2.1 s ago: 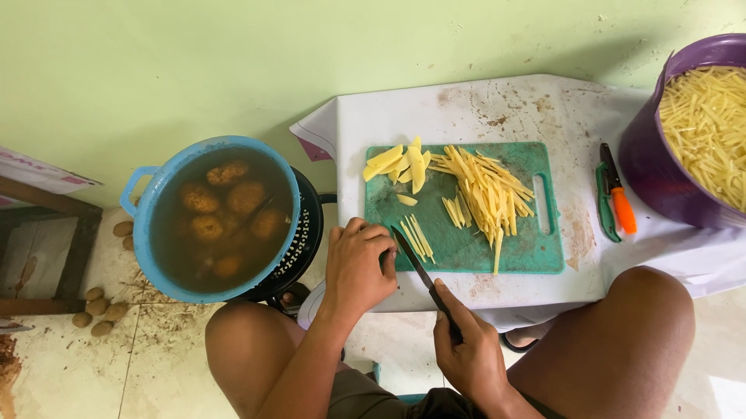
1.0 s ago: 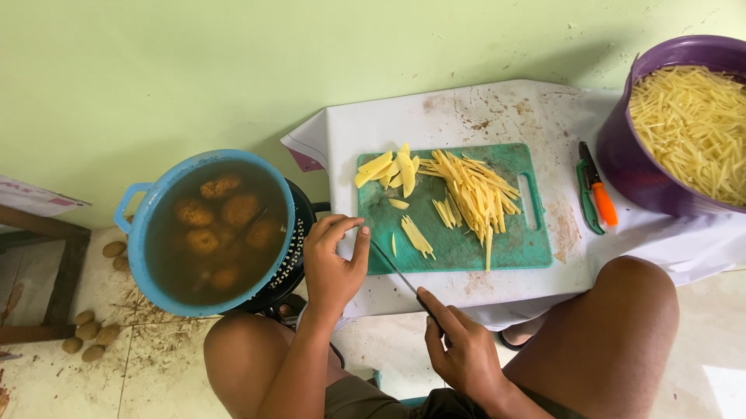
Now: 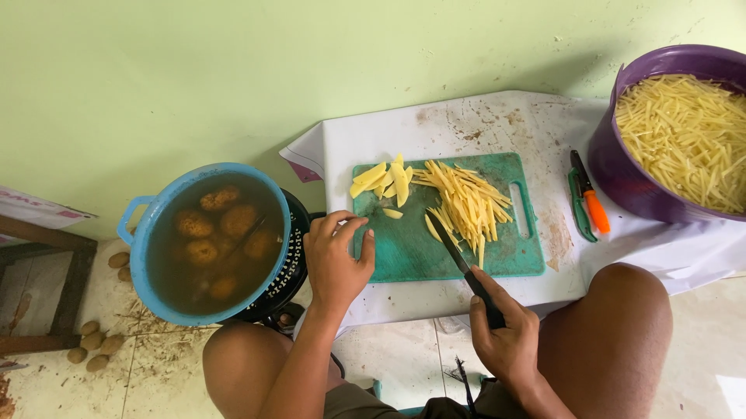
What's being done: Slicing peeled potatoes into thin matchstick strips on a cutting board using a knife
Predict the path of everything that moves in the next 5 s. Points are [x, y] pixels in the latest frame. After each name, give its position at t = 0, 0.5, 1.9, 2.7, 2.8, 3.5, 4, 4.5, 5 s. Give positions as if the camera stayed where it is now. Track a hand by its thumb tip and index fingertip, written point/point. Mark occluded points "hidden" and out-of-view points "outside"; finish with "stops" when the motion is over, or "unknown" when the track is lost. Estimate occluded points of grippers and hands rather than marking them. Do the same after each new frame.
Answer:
black-handled kitchen knife: [465, 270] [468, 269] [441, 284] [432, 290] [431, 289] [428, 289] [432, 292] [429, 286] [427, 287]
small peeled potato sliver: [393, 213] [393, 217] hidden [403, 260] stops
left hand: [368, 232]/[366, 222] [385, 218]/[389, 219] [378, 252]/[381, 248] [398, 268]/[399, 263] stops
right hand: [478, 301]/[475, 272] [480, 300]/[477, 270] [458, 315]/[449, 281] [449, 322]/[441, 288] [448, 321]/[440, 289] [448, 323]/[438, 289] [452, 325]/[442, 292] [449, 319]/[438, 287] [446, 321]/[436, 288]

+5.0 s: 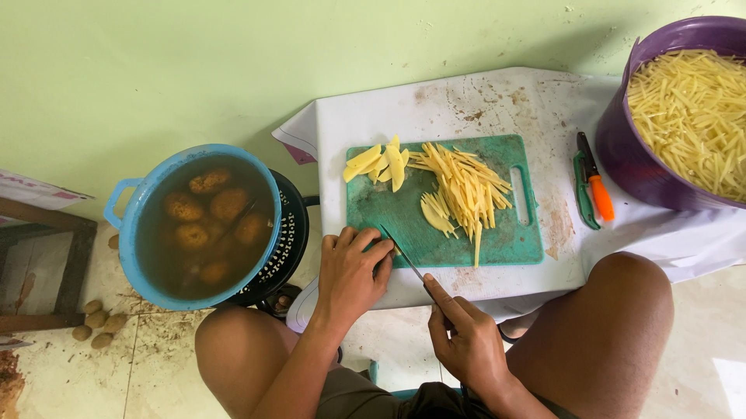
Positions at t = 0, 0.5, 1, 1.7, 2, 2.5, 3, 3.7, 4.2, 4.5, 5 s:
small peeled potato sliver: [396, 249] [396, 249] [394, 246] [393, 245] [394, 246] [395, 244] [395, 245] [395, 244] [400, 237] stops
left hand: [386, 252]/[390, 248] [387, 251]/[391, 249] [385, 251]/[388, 251] [386, 252]/[389, 249] [385, 252]/[389, 249] [387, 251]/[388, 251] [385, 253]/[388, 251] [387, 251]/[387, 252] [377, 257]/[380, 244] [411, 268]/[400, 235] [372, 249]/[367, 215]
right hand: [438, 309]/[429, 276] [441, 312]/[431, 280] [437, 307]/[427, 276] [432, 306]/[421, 274] [434, 312]/[425, 281] [436, 305]/[426, 275] [431, 309]/[423, 278] [435, 304]/[426, 274] [447, 298]/[426, 275] [447, 297]/[425, 276] [440, 307]/[433, 275]

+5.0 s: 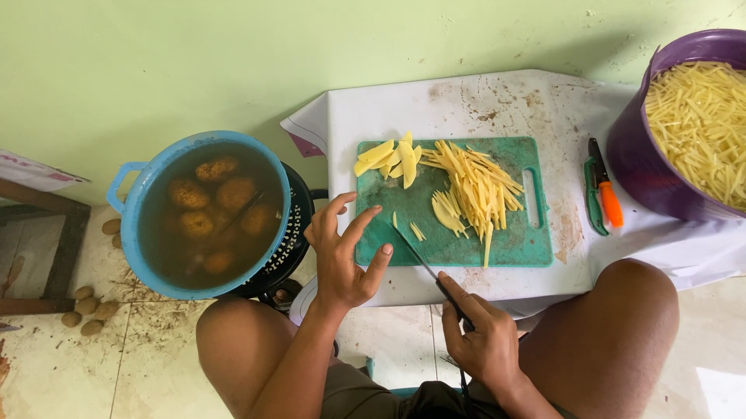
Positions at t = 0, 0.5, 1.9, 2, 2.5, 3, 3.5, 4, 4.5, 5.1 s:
black-handled kitchen knife: [434, 276] [470, 259] [459, 263] [452, 266] [447, 268] [430, 266] [420, 267] [419, 264] [424, 270] [419, 265]
small peeled potato sliver: [416, 232] [447, 213] hidden hidden hidden hidden hidden hidden hidden hidden
thin pale potato slice: hidden hidden [403, 214] [400, 230] [397, 232] [397, 229] [397, 230] [397, 231] stops
left hand: [388, 246]/[382, 211] [371, 220]/[369, 206] [402, 221]/[406, 215] [403, 236]/[401, 234] [396, 229]/[393, 231] [387, 238]/[393, 238] [379, 238]/[394, 234] stops
right hand: [449, 307]/[443, 275] [481, 288]/[479, 259] [470, 296]/[470, 263] [464, 299]/[463, 266] [459, 299]/[458, 267] [441, 299]/[437, 267] [433, 304]/[428, 269] [430, 304]/[427, 267] [437, 309]/[432, 275] [434, 305]/[427, 270]

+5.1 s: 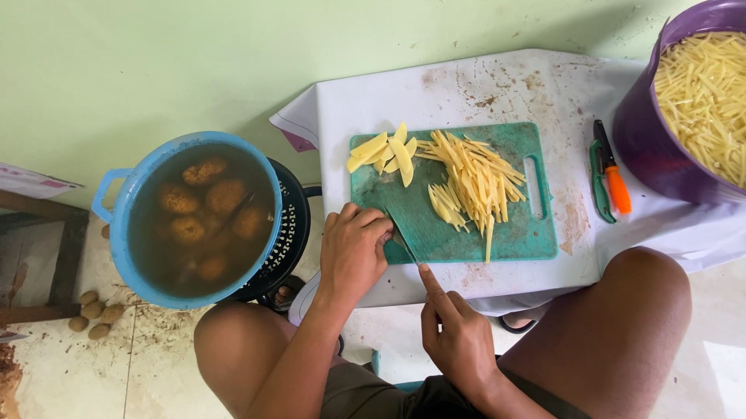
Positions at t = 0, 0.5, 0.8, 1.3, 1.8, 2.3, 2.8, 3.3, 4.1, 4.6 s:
black-handled kitchen knife: [417, 263] [420, 252] [440, 248] [425, 269] [439, 262] [425, 270] [419, 264] [445, 264] [414, 262] [411, 260]
right hand: [434, 303]/[426, 268] [435, 290]/[425, 254] [451, 284]/[447, 249] [440, 305]/[434, 271] [452, 299]/[449, 265] [438, 306]/[433, 273] [430, 303]/[426, 270] [459, 297]/[451, 265] [429, 298]/[421, 263] [426, 296]/[418, 261]

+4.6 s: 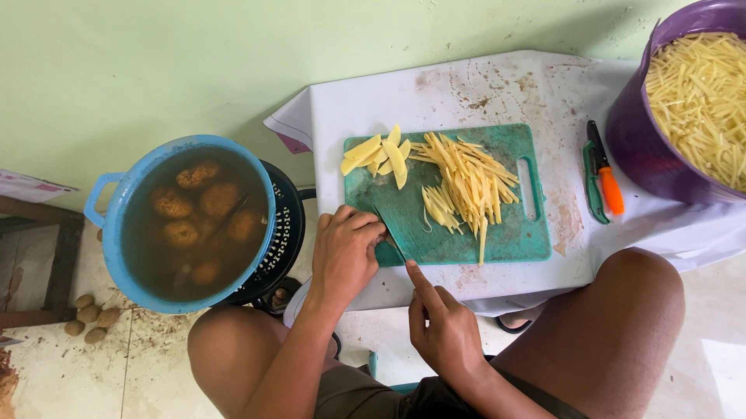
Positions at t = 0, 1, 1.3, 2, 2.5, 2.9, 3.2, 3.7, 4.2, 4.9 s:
black-handled kitchen knife: [406, 262] [402, 253] [415, 277] [429, 269] [411, 266] [406, 265] [405, 265] [404, 261] [405, 263] [410, 266]
right hand: [421, 298]/[413, 263] [417, 292]/[407, 254] [432, 317]/[423, 282] [439, 308]/[437, 273] [425, 304]/[419, 268] [420, 306]/[413, 267] [419, 305]/[411, 266] [417, 298]/[409, 261] [421, 299]/[413, 263] [424, 304]/[418, 267]

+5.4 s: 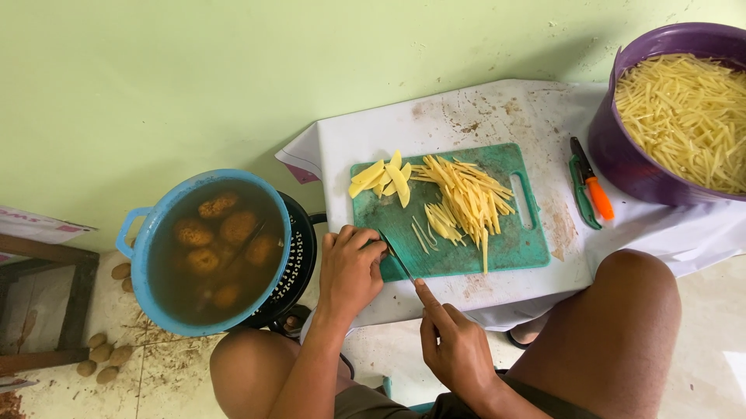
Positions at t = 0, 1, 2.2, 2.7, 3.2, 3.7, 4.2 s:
black-handled kitchen knife: [413, 280] [412, 276] [422, 286] [469, 266] stops
thin pale potato slice: [389, 249] [388, 242] [407, 238] [432, 226] stops
left hand: [369, 256]/[385, 253] [387, 255]/[387, 252] [352, 247]/[357, 247] [361, 239]/[364, 235] [362, 183]/[360, 196] [372, 185]/[371, 174] [358, 174]/[360, 169]
right hand: [429, 318]/[420, 280] [426, 310]/[419, 273] [445, 322]/[432, 289] [479, 301]/[479, 270] [487, 298]/[487, 266] stops

